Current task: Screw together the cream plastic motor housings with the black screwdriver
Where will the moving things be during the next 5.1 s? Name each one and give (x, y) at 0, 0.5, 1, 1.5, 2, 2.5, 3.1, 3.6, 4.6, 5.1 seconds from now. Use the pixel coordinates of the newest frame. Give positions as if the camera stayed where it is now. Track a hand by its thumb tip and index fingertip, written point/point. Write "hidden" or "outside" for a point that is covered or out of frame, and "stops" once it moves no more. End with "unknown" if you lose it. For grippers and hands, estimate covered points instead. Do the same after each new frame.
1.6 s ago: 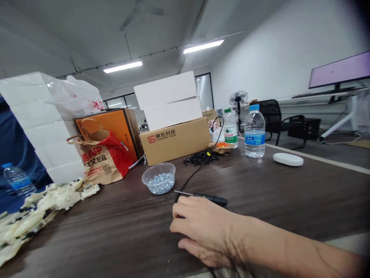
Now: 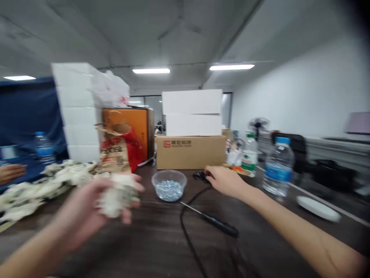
cream plastic motor housing: hidden (176, 205) (168, 211) (170, 207) (173, 208) (172, 213) (172, 232) (173, 239) (171, 243) (172, 246)
small black plastic clip: hidden hidden hidden (195, 202) (189, 213) (193, 214) (190, 218) (186, 224) (186, 226) (187, 227)

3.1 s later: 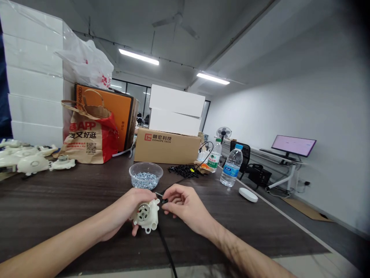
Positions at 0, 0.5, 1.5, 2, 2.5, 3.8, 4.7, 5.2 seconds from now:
cream plastic motor housing: (147, 215) (147, 221) (145, 225) (146, 227) (147, 227) (147, 213) (148, 217) (151, 218)
small black plastic clip: (164, 202) (160, 208) (160, 209) (161, 210) (162, 210) (156, 194) (158, 197) (159, 197)
left hand: (158, 195)/(159, 207) (159, 202)/(155, 209) (155, 214)/(152, 208) (155, 216)/(153, 211) (154, 218)/(152, 211) (157, 196)/(149, 199) (156, 199)/(151, 205) (155, 201)/(151, 205)
right hand: (162, 207)/(163, 201) (161, 208)/(160, 206) (151, 176)/(150, 179) (138, 180)/(139, 178) (137, 176)/(139, 174) (159, 204)/(159, 204) (156, 206)/(157, 208) (155, 207)/(157, 208)

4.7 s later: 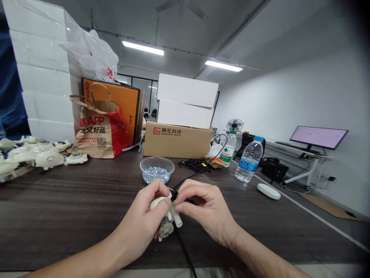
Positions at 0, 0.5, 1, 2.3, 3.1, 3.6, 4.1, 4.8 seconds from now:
cream plastic motor housing: (165, 217) (167, 218) (164, 217) (166, 219) (164, 219) (161, 219) (161, 223) (160, 228)
small black plastic clip: (174, 195) (174, 195) (174, 197) (175, 197) (175, 201) (176, 205) (177, 211) (177, 213)
small silver screw: (174, 205) (173, 206) (173, 207) (175, 208) (176, 210) (175, 215) (176, 221) (175, 222)
left hand: (172, 197)/(166, 204) (170, 199)/(166, 204) (170, 202)/(166, 209) (173, 199)/(169, 210) (174, 207)/(169, 213) (171, 217)/(168, 217) (170, 225)/(164, 222) (172, 200)/(170, 214)
right hand: (173, 206)/(174, 208) (171, 206)/(174, 208) (170, 211)/(170, 197) (176, 210)/(176, 215) (175, 212)/(180, 215) (171, 221)/(169, 201) (172, 230)/(170, 211) (173, 228)/(171, 216)

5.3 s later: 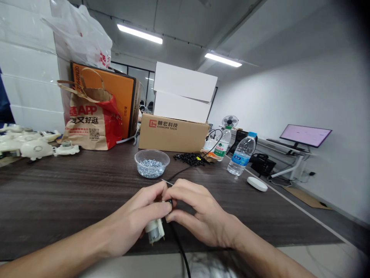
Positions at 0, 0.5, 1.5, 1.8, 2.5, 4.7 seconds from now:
cream plastic motor housing: (154, 225) (156, 223) (157, 221) (158, 222) (159, 222) (138, 182)
small black plastic clip: (171, 202) (170, 206) (170, 205) (170, 204) (169, 200) (139, 158)
small silver screw: (169, 213) (170, 216) (169, 214) (170, 213) (171, 210) (142, 165)
left hand: (173, 201)/(167, 208) (172, 208)/(173, 212) (170, 209)/(171, 210) (172, 208)/(173, 211) (170, 204)/(168, 209) (139, 153)/(148, 165)
right hand: (165, 216)/(164, 209) (165, 224)/(164, 208) (166, 220)/(163, 204) (166, 221)/(164, 201) (168, 215)/(170, 197) unknown

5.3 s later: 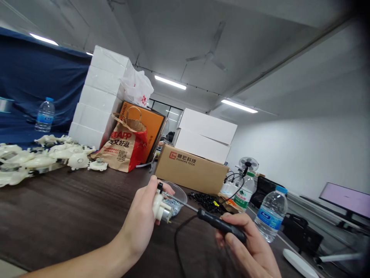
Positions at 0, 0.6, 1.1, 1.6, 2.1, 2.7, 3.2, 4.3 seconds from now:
black screwdriver: (208, 217) (206, 216) (205, 216) (205, 216) (202, 217) (200, 217) (201, 218) (198, 214)
right hand: (228, 230)/(224, 223) (231, 223)/(219, 217) (229, 230)/(223, 219) (230, 222)/(220, 222) (227, 219)/(219, 235) (225, 221)/(215, 224) (224, 220)/(215, 234) (220, 221)/(211, 226)

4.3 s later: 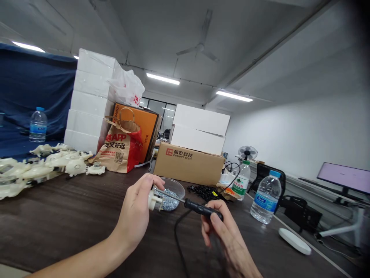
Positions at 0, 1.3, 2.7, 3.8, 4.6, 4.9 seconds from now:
black screwdriver: (191, 205) (190, 207) (190, 209) (194, 207) (193, 209) (192, 214)
right hand: (212, 208)/(205, 214) (208, 209)/(204, 217) (210, 209)/(205, 228) (214, 206)/(211, 222) (212, 207)/(208, 227) (197, 218)/(194, 216)

